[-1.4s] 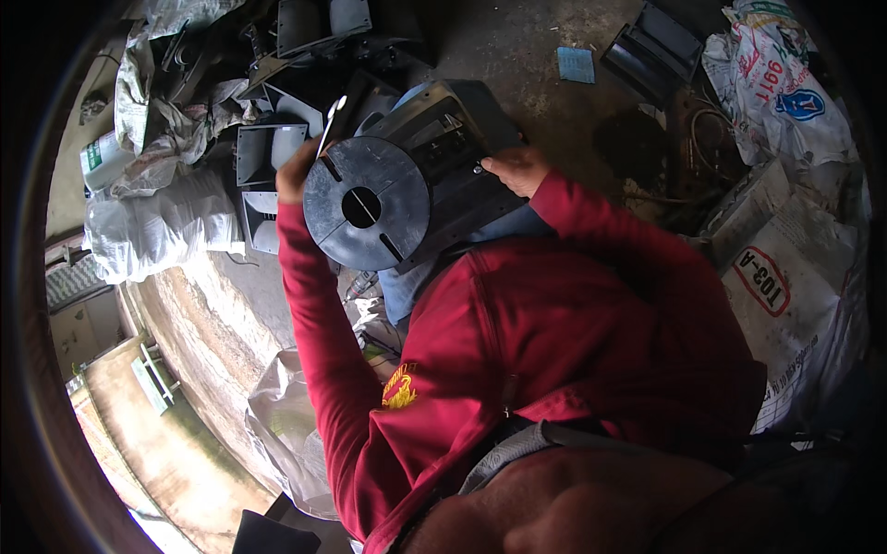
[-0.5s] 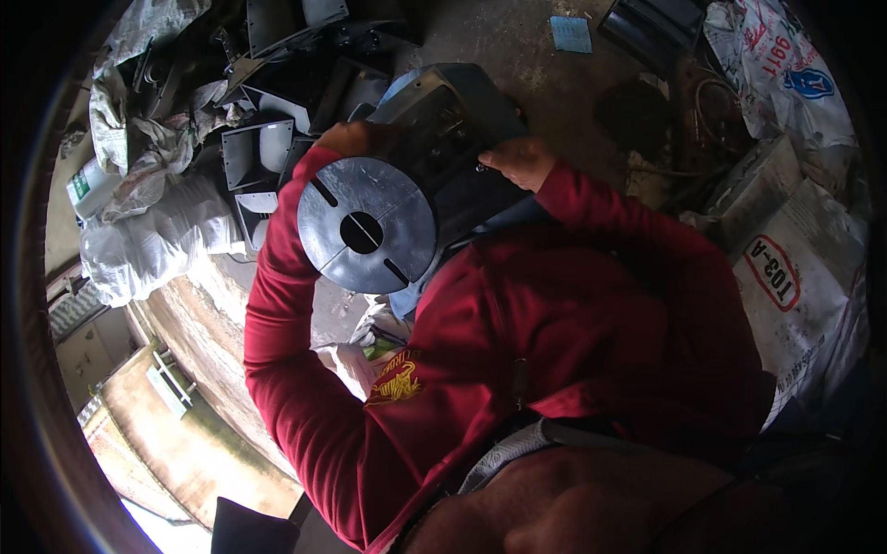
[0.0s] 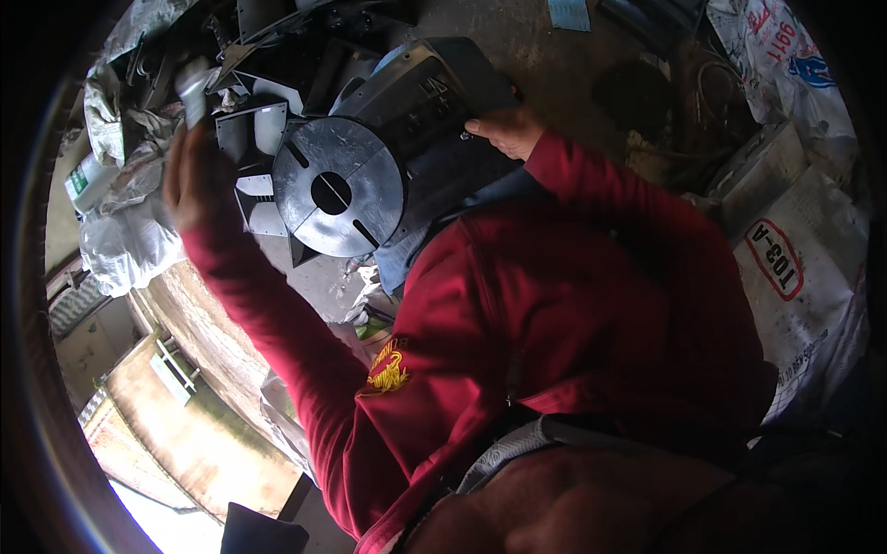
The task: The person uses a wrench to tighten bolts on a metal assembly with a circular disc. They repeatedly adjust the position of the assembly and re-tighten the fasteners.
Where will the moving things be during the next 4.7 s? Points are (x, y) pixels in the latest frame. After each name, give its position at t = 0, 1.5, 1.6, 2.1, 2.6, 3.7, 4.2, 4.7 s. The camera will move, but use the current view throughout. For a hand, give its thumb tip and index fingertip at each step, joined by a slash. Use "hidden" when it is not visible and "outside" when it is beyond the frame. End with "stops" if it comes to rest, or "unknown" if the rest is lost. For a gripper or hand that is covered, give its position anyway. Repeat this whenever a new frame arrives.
black metal assembly with circular disc: (388, 159) (386, 154) (387, 142) (399, 147) (406, 139) (375, 150) (365, 146) (368, 140)
silver wrench: (194, 100) (477, 149) (462, 168) (346, 232) (316, 232) (454, 222) (373, 203) hidden
left hand: (211, 152)/(220, 146) (460, 152)/(458, 131) (451, 170)/(440, 148) (363, 226)/(365, 221) (331, 224)/(339, 216) (452, 222)/(443, 205) (394, 191)/(393, 180) (398, 169)/(377, 161)
right hand: (463, 124)/(492, 141) (466, 119)/(480, 135) (465, 113)/(478, 127) (478, 107)/(481, 128) (480, 102)/(479, 125) (429, 178)/(424, 197) (427, 165)/(419, 156) (408, 169)/(402, 153)

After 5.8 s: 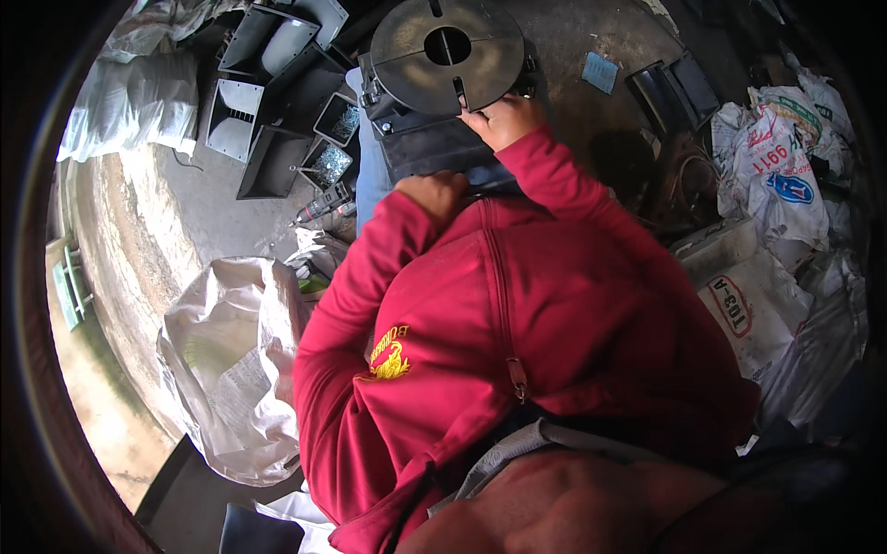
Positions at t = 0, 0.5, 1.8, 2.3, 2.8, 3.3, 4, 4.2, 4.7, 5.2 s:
black metal assembly with circular disc: (446, 83) (438, 81) (435, 94) (430, 97) (418, 100) stops
dark metal wrench: hidden (425, 134) (356, 164) (416, 137) (416, 127) (428, 125) (430, 133) (435, 122) (437, 119) (415, 132)
left hand: (462, 196)/(461, 187) (411, 170)/(415, 133) (361, 185)/(359, 166) (399, 163)/(412, 128) (398, 157)/(407, 125) (405, 155)/(421, 122) (418, 135)/(416, 113) (421, 125)/(422, 104) (430, 121)/(431, 93) (400, 156)/(405, 124)
right hand: (454, 112)/(461, 101) (449, 114)/(456, 102) (517, 116)/(496, 35) (510, 117)/(503, 47) stops

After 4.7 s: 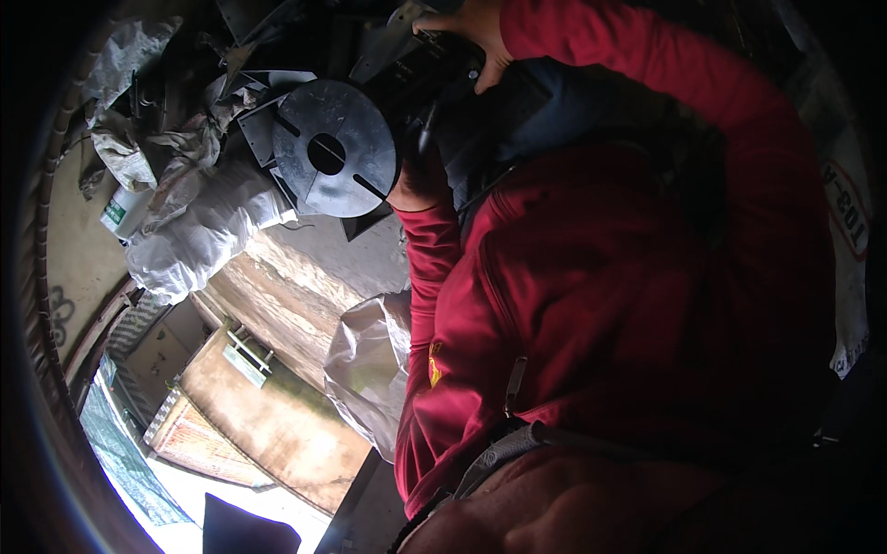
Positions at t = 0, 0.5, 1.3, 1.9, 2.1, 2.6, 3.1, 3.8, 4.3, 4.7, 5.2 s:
dark metal wrench: (425, 132) (408, 165) (399, 176) (402, 168) (406, 161) (405, 175) (407, 153) (410, 167) (403, 176) (403, 171) (443, 151)
left hand: (423, 134)/(398, 118) (414, 189)/(390, 171) (404, 195)/(386, 178) (406, 196)/(385, 178) (410, 187)/(390, 166) (417, 184)/(395, 161) (420, 163)/(390, 152) (416, 184)/(396, 166) (412, 191)/(393, 166) (403, 188)/(385, 168) (439, 153)/(424, 134)

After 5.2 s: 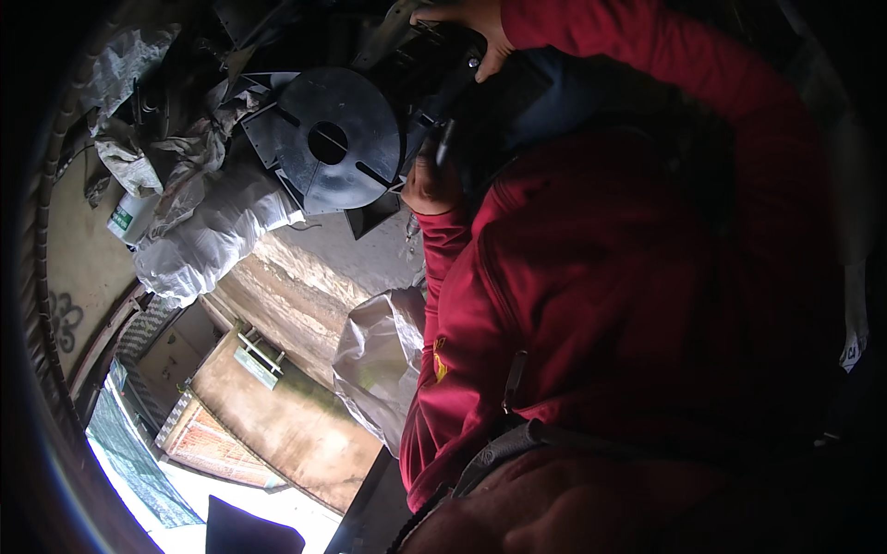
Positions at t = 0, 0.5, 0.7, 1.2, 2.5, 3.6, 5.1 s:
black metal assembly with circular disc: (392, 119) (395, 119) (401, 110) (406, 106) (389, 114) (393, 104) (405, 96)
dark metal wrench: (445, 143) hidden hidden hidden (415, 114) (410, 152) (410, 144)
left hand: (440, 145)/(425, 127) (501, 167)/(503, 152) (523, 139)/(515, 147) (433, 151)/(385, 145) (415, 125)/(390, 115) (425, 175)/(390, 158) (421, 174)/(394, 149)
right hand: (485, 76)/(414, 16) (488, 78)/(422, 11) (491, 76)/(427, 8) (492, 72)/(430, 8) (430, 118)/(420, 112) (425, 119)/(423, 107) (482, 67)/(404, 21)

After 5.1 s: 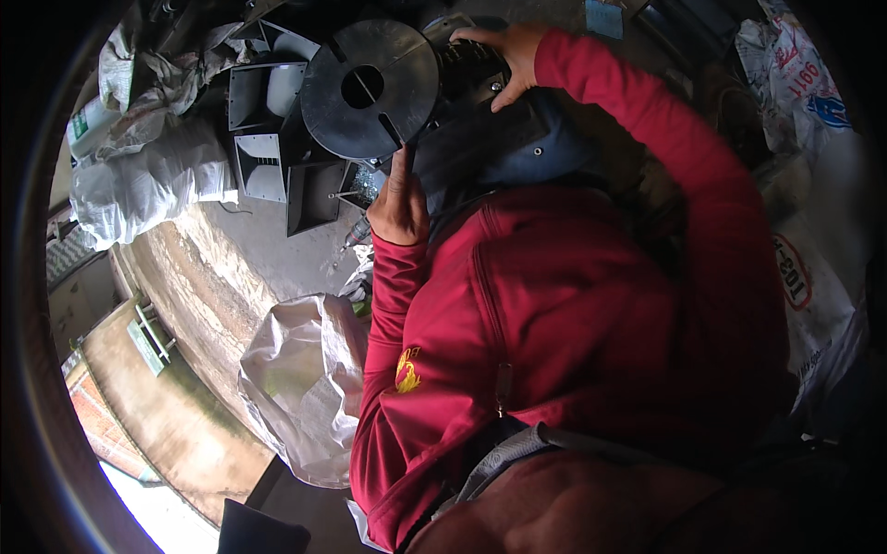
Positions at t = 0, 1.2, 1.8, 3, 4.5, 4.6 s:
black metal assembly with circular disc: (419, 102) (401, 115) stops
dark metal wrench: (412, 147) (412, 145) (387, 166) (403, 143) (405, 141) (398, 152)
left hand: (408, 180)/(398, 145) (408, 173)/(406, 141) (382, 189)/(366, 159) (399, 176)/(392, 142) (400, 175)/(395, 138) (395, 182)/(390, 149)

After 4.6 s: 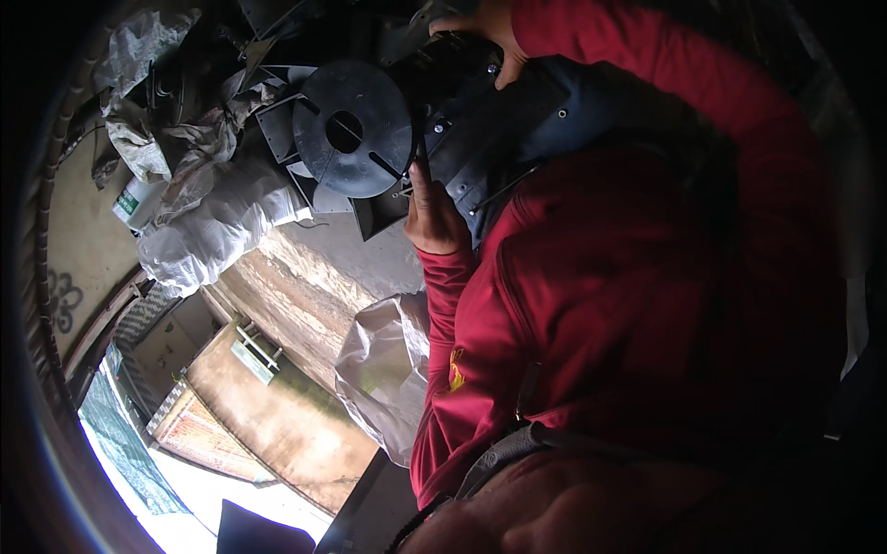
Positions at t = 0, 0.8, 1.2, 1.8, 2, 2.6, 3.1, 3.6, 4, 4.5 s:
black metal assembly with circular disc: (412, 116) (411, 115) (411, 111) (410, 118) (410, 113) (415, 111) (414, 110) (412, 110) (411, 108) (423, 98)
dark metal wrench: (421, 155) (421, 140) (450, 138) (423, 142) (431, 130) (431, 136) (449, 138) (415, 159) (427, 129) (429, 136)
left hand: (431, 182)/(409, 157) (433, 169)/(414, 140) (447, 175)/(441, 148) (432, 174)/(412, 146) (431, 171)/(411, 142) (434, 170)/(414, 142) (439, 173)/(429, 145) (430, 179)/(402, 154) (442, 167)/(418, 140) (439, 167)/(416, 139)
right hand: (504, 85)/(428, 26) (504, 85)/(429, 28) (504, 81)/(428, 23) (505, 81)/(428, 25) (504, 82)/(428, 25) (507, 82)/(431, 25) (507, 81)/(430, 24) (507, 81)/(431, 22) (506, 83)/(431, 22) (513, 75)/(440, 13)

